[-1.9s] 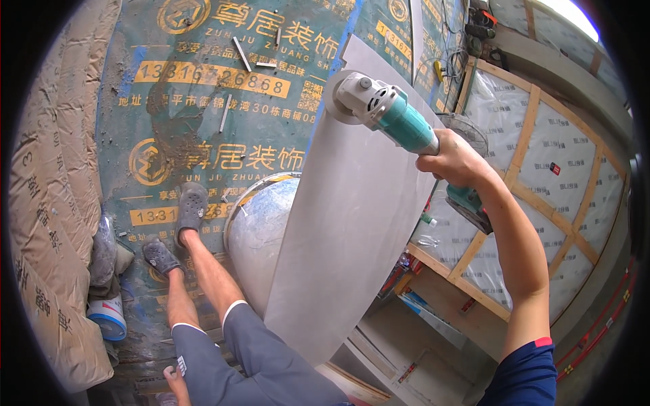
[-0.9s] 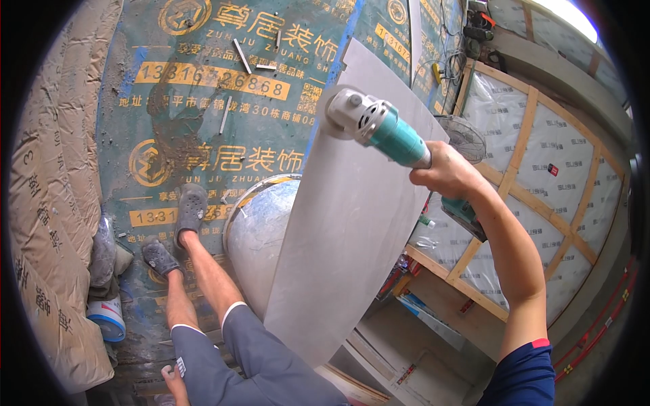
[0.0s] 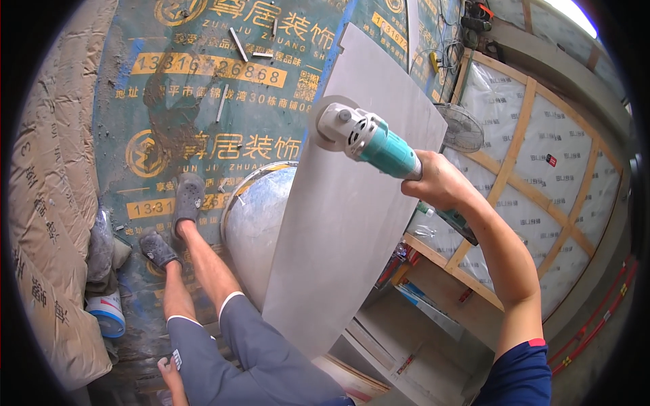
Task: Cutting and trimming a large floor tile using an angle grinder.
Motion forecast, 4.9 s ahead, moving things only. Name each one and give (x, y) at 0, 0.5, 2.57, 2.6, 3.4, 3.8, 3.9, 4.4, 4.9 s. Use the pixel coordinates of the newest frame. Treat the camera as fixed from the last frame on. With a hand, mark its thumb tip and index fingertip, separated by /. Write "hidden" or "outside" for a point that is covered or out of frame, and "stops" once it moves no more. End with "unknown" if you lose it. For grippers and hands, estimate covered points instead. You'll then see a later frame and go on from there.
teal cordless angle grinder: (395, 156) (392, 168) (361, 229) (366, 228) (370, 220) (363, 240) (366, 230) (362, 239) (356, 252)
left hand: (170, 358)/(164, 358) (169, 359)/(162, 358) (159, 361)/(156, 362) (160, 360)/(157, 361) (158, 357)/(153, 356) (159, 358)/(154, 358) (157, 358)/(152, 357) (175, 312)/(181, 322) (321, 247)/(324, 269)
right hand: (407, 188)/(409, 177) (403, 199)/(405, 189) (377, 245)/(381, 230) (379, 246)/(383, 230) (380, 245)/(385, 232) (374, 260)/(380, 245) (375, 254)/(381, 240) (372, 261)/(378, 248) (367, 272)/(375, 259)

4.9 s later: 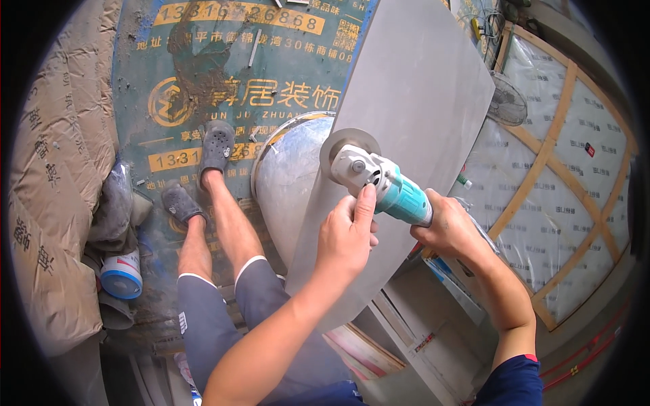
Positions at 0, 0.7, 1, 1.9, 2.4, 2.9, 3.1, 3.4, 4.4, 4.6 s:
teal cordless angle grinder: (408, 201) (400, 210) (400, 207) (385, 242) (383, 240) (385, 237) (375, 253) (384, 235) (381, 247) (371, 276)
left hand: (371, 187)/(370, 218) (359, 200)/(362, 223) (356, 197)/(360, 221) (342, 239)/(348, 251) (341, 238)/(344, 249) (341, 234)/(343, 246) (334, 250)/(338, 262) (341, 231)/(342, 245) (338, 243)/(338, 259) (332, 276)/(333, 288)
right hand: (417, 228)/(427, 213) (412, 234)/(419, 218) (409, 232)/(420, 217) (397, 259)/(406, 244) (394, 259)/(405, 245) (395, 259)/(405, 245) (390, 270)/(399, 255) (393, 257)/(404, 243) (392, 267)/(403, 254) (384, 293)/(392, 279)

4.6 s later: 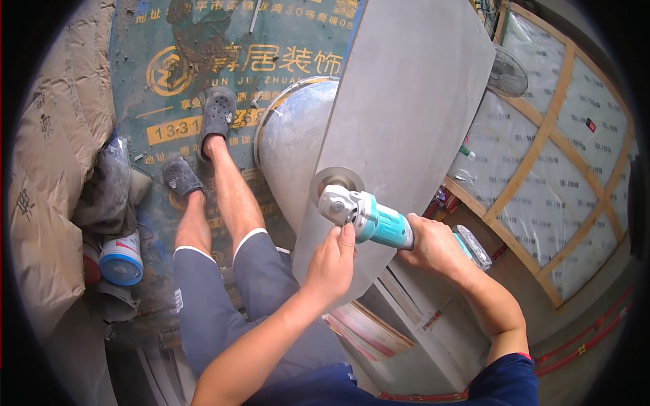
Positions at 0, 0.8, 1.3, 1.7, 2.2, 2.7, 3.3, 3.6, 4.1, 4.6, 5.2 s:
teal cordless angle grinder: (390, 227) (362, 268) (365, 252) (380, 233) (390, 210) (394, 198) (381, 224) (375, 232) (389, 207) (382, 217) (370, 241)
left hand: (349, 225)/(349, 243) (333, 272)/(326, 279) (332, 258)/(329, 265) (346, 235)/(339, 243) (359, 208)/(347, 221) (366, 190)/(352, 206) (349, 226)/(339, 239) (344, 236)/(336, 246) (359, 206)/(347, 219) (352, 217)/(341, 229) (339, 247)/(334, 255)
right hand: (404, 248)/(412, 231) (375, 283)/(379, 270) (378, 267)/(384, 254) (390, 250)/(396, 237) (401, 230)/(405, 216) (405, 220)/(405, 203) (392, 241)/(397, 228) (389, 247)/(395, 235) (401, 229)/(403, 214) (395, 236)/(398, 223) (386, 257)/(389, 243)

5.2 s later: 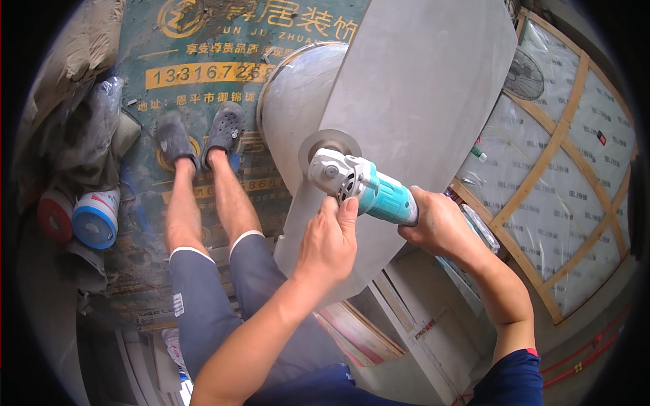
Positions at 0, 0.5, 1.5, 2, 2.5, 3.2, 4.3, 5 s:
teal cordless angle grinder: (392, 200) (381, 220) (364, 247) (358, 256) (356, 255) (359, 254) (365, 241) (403, 238)
left hand: (353, 198)/(342, 216) (343, 224)/(334, 235) (327, 251)/(324, 255) (317, 261)/(319, 264) (319, 261)/(318, 265) (318, 259)/(321, 261) (327, 246)/(324, 250) (370, 241)/(352, 242)
right hand: (408, 226)/(413, 209) (395, 242)/(403, 226) (380, 267)/(389, 250) (374, 274)/(383, 257) (376, 274)/(384, 257) (377, 273)/(385, 257) (380, 264)/(388, 249) (405, 263)/(411, 242)

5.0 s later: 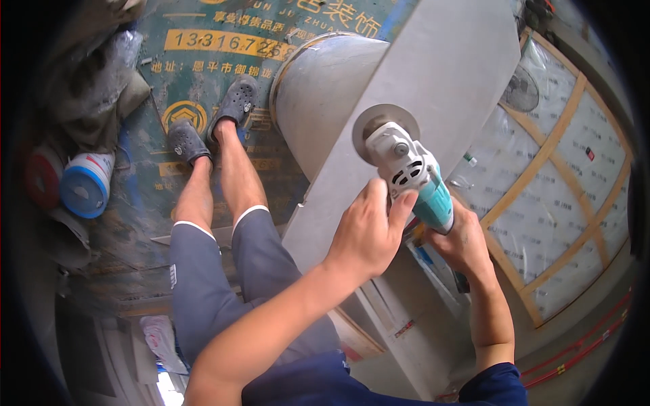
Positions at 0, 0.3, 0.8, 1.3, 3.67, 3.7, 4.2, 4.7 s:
teal cordless angle grinder: (432, 203) (394, 249) (352, 277) (362, 300) (297, 157) (298, 157) (300, 160) (307, 159)
left hand: (411, 198)/(386, 203) (388, 278)/(365, 260) (357, 285)/(340, 289) (306, 323)/(287, 302) (337, 182)/(327, 120) (340, 182)/(330, 119) (357, 172)/(343, 117) (361, 172)/(347, 122)
right hand: (429, 231)/(432, 212) (392, 283)/(384, 273) (357, 306)/(346, 308) (357, 325)/(348, 326) (313, 166)/(333, 158) (314, 167)/(334, 158) (324, 171)/(343, 170) (330, 167)/(351, 165)

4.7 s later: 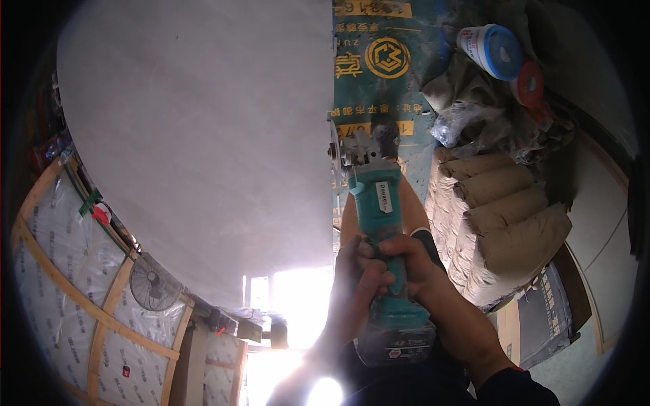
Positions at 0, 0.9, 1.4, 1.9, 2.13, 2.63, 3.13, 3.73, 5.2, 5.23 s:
teal cordless angle grinder: (382, 219) (380, 235) (374, 253) (372, 246) (371, 258) (367, 258) (361, 271) (362, 275) (357, 293) (354, 295)
left hand: (376, 265)/(359, 240) (370, 281)/(360, 255) (371, 301)/(359, 275) (371, 304)/(357, 269) (373, 312)/(359, 279) (220, 202)/(175, 205) (223, 194)/(172, 201) (227, 189)/(177, 190) (222, 174)/(168, 183) (223, 172)/(169, 181)
right hand: (383, 244)/(370, 252) (383, 257)/(363, 262) (379, 272)/(359, 278) (379, 268)/(361, 273) (377, 278)/(361, 282) (373, 279)/(356, 288) (370, 281)/(354, 290) (369, 285)/(352, 291) (361, 302)/(349, 306) (361, 303)/(349, 307)

